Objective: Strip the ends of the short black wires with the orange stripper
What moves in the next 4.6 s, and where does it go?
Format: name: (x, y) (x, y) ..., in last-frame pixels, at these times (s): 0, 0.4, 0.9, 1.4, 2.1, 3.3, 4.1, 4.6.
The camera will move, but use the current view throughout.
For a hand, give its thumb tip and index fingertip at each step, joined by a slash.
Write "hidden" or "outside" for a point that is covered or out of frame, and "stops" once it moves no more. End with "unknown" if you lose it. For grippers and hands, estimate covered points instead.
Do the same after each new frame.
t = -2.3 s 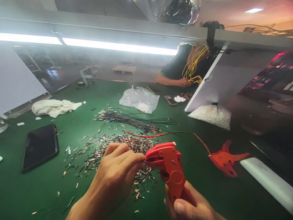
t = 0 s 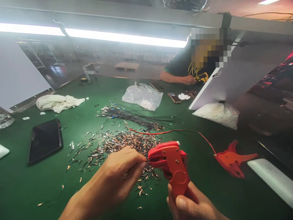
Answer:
orange wire stripper: (177, 169) (175, 172) (173, 174) (175, 179) (179, 179) (178, 163) (175, 172) (173, 170)
short black wire: (147, 160) (148, 164) (144, 162) (143, 172) (146, 170) (142, 153) (146, 161) (146, 164)
left hand: (140, 162)/(144, 172) (141, 164)/(144, 176) (139, 163)/(139, 175) (136, 171)/(133, 188) (140, 168)/(143, 179) (136, 153)/(140, 161) (137, 160)/(142, 168) (136, 162)/(143, 168)
right hand: (178, 203)/(177, 215) (176, 211)/outside (175, 215)/outside outside (178, 215)/(184, 218) (185, 199)/(172, 209) outside (177, 218)/outside

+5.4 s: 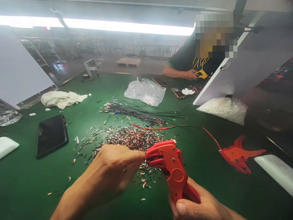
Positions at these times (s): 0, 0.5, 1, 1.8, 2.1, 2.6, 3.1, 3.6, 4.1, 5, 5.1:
orange wire stripper: (175, 167) (178, 168) (179, 168) (208, 149) (174, 146) (173, 147) (178, 149) stops
short black wire: (146, 157) (146, 158) (146, 159) hidden hidden hidden (164, 165) (167, 167) (170, 174) stops
left hand: (138, 159)/(147, 162) (139, 159)/(144, 162) (140, 160)/(143, 160) (135, 141)/(141, 143) (141, 143)/(145, 147) (150, 157)/(155, 163) (157, 169)/(163, 177) (159, 170)/(166, 177) (160, 177)/(168, 189) (159, 177)/(167, 183) (159, 179)/(167, 187)
right hand: (178, 210)/(177, 214) (181, 212)/(171, 203) (176, 201)/(174, 207) (192, 176)/(178, 170) (176, 156)/(185, 147) (176, 156)/(174, 144) (173, 166)/(168, 169) (172, 167)/(168, 168) (175, 172)/(175, 178) (173, 173)/(171, 179) (174, 175)/(172, 180)

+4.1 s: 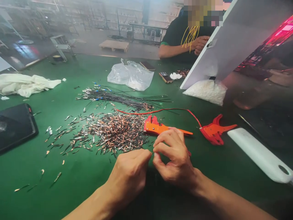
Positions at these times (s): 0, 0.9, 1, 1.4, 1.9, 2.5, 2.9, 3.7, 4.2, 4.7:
short black wire: (152, 153) (151, 154) (151, 154) (151, 157) (131, 139) (128, 136) (127, 136) (132, 140) (148, 155) (131, 138)
left hand: (142, 158)/(150, 167) (142, 158)/(150, 162) (142, 160)/(150, 165) (143, 160)/(147, 169) (127, 141)/(130, 142) (125, 138)/(126, 141) (124, 138)/(126, 141) (128, 141)/(131, 144) (144, 155)/(150, 160) (127, 141)/(130, 140)
right hand: (157, 151)/(157, 156) (156, 153)/(153, 157) (156, 154)/(153, 158) (158, 143)/(154, 147) (155, 147)/(154, 151) (153, 163)/(155, 169) (151, 204)/(164, 184) (138, 177)/(130, 167) (153, 153)/(146, 156) (164, 134)/(174, 118)

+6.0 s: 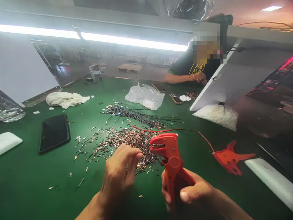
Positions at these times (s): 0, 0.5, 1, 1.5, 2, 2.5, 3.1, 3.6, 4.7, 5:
orange wire stripper: (173, 157) (173, 153) (172, 157) (175, 154) (169, 155) (168, 157) (184, 141) (183, 144) (183, 142) (185, 141)
short black wire: (143, 154) (147, 153) (147, 161) (157, 160) (157, 156) (158, 158) (162, 163) (171, 175) (170, 172) (163, 162)
left hand: (136, 155)/(140, 159) (140, 158)/(146, 156) (142, 162)/(144, 171) (152, 163)/(152, 176) (157, 158)/(157, 177) (157, 161)/(156, 179) (157, 164)/(159, 172) (166, 176)/(167, 186) (161, 172)/(163, 182) (154, 166)/(163, 164)
right hand: (185, 203)/(165, 187) (179, 193)/(163, 179) (175, 198)/(160, 181) (174, 193)/(162, 181) (168, 194)/(160, 187) (166, 181)/(165, 191) (180, 162)/(170, 159) (174, 170)/(171, 166) (174, 167)/(173, 163) (178, 169)/(173, 161)

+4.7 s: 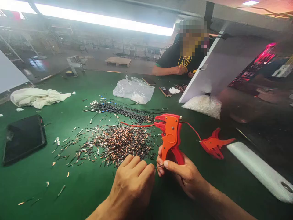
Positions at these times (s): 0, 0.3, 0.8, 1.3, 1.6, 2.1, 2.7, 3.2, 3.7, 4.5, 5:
orange wire stripper: (171, 135) (173, 134) (163, 155) (162, 159) (162, 159) (162, 158) (162, 157) (159, 156) (159, 158) (160, 160) (161, 158)
short black wire: (159, 167) (152, 157) (129, 147) (131, 150) (132, 150) (133, 151) (134, 152) (133, 150) (134, 151) (132, 154) (132, 155)
left hand: (150, 168)/(152, 178) (142, 163)/(151, 160) (118, 154)/(124, 150) (119, 153)/(125, 153) (122, 154)/(128, 154) (124, 157)/(131, 159) (128, 154)/(132, 158) (127, 151)/(132, 157) (125, 153)/(131, 158) (126, 153)/(129, 163) (125, 156)/(129, 163)
right hand: (162, 162)/(161, 157) (166, 163)/(162, 156) (170, 203)/(154, 189) (169, 211)/(154, 195) (168, 213)/(154, 195) (165, 210)/(158, 196) (161, 200)/(164, 196) (163, 193)/(155, 200) (163, 201)/(158, 206) (163, 205)/(161, 206) (162, 201)/(164, 209)

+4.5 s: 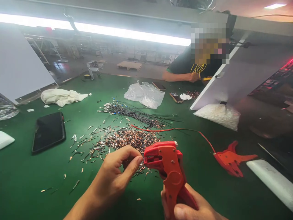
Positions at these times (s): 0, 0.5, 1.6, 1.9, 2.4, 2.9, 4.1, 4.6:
short black wire: (144, 158) (144, 159) (144, 158) (142, 160) (140, 159) (140, 156) (139, 164) (141, 164)
left hand: (139, 157)/(141, 166) (138, 159)/(141, 166) (138, 158)/(142, 164) (136, 160)/(136, 173) (134, 159)/(132, 171) (131, 159)/(131, 170) (132, 166)/(131, 179) (132, 165)/(133, 175)
right hand: (177, 216)/(173, 217) (174, 211)/outside (176, 201)/(167, 213) (176, 219)/(170, 217) outside (177, 219)/outside outside unknown

